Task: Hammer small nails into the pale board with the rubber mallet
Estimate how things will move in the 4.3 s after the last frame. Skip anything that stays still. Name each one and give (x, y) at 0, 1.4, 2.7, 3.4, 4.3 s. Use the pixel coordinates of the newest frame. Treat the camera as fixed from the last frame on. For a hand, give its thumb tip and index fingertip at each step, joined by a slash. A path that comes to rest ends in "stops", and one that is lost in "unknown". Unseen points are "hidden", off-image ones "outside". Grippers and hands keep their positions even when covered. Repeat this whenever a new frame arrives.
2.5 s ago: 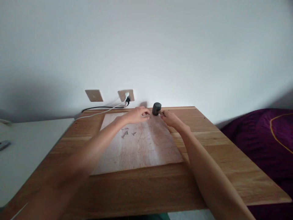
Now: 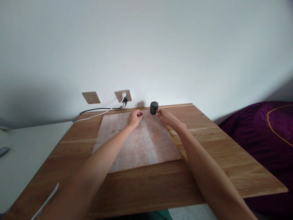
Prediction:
black rubber mallet with wooden handle: (155, 109) (153, 106) (147, 105) (150, 109) (151, 105)
right hand: (158, 115)/(158, 116) (156, 112)/(155, 114) (151, 112)/(150, 113) (154, 114)/(153, 117) (154, 111)/(153, 113)

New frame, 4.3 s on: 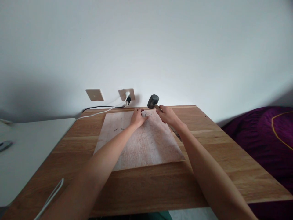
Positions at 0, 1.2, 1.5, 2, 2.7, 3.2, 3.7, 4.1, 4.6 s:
black rubber mallet with wooden handle: (155, 104) (154, 106) (152, 103) (152, 104) (149, 110) (151, 108) (148, 110) (151, 108) (149, 106)
right hand: (157, 111)/(156, 113) (158, 112)/(156, 115) (155, 110)/(154, 111) (155, 111)/(154, 113) (153, 114)/(152, 116) (154, 114)/(153, 116) (152, 115)/(152, 117) (155, 114)/(154, 117) (153, 113)/(152, 114)

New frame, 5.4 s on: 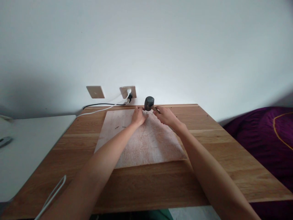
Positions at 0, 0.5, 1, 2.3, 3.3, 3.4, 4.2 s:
black rubber mallet with wooden handle: (151, 105) (157, 105) (159, 109) stops
left hand: (147, 115)/(145, 111) (148, 115)/(146, 111) (147, 115)/(146, 111) (126, 128)/(134, 127) (141, 114)/(143, 113) stops
right hand: (155, 112)/(153, 114) (159, 111)/(158, 114) (160, 115)/(161, 114) stops

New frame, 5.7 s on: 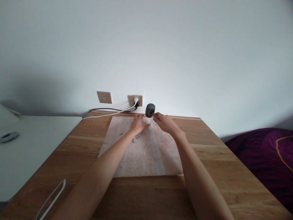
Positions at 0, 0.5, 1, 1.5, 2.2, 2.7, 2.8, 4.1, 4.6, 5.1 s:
left hand: (149, 124)/(145, 116) (146, 122)/(146, 123) (148, 124)/(144, 117) (146, 122)/(146, 123) (147, 123)/(145, 122) (146, 122)/(147, 121) (147, 123)/(146, 120) stops

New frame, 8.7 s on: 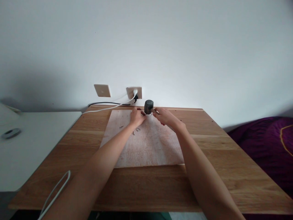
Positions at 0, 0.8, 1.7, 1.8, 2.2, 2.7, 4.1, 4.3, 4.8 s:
black rubber mallet with wooden handle: (150, 109) (151, 110) (150, 110) (150, 110) (150, 110) (150, 112) (155, 120) stops
small metal nail: hidden hidden hidden hidden hidden hidden hidden (133, 123) (140, 110)
left hand: (145, 116)/(145, 116) (146, 116)/(145, 116) (146, 117)/(145, 116) (146, 117)/(145, 116) (141, 118)/(141, 116) (132, 120)/(133, 113) (128, 127)/(130, 126) (125, 128)/(129, 130) (138, 113)/(139, 111)
right hand: (154, 113)/(153, 115) (154, 115)/(153, 117) (154, 115)/(153, 117) (154, 115)/(153, 117) (153, 114)/(152, 117) (154, 117)/(152, 114) (157, 127)/(155, 125) stops

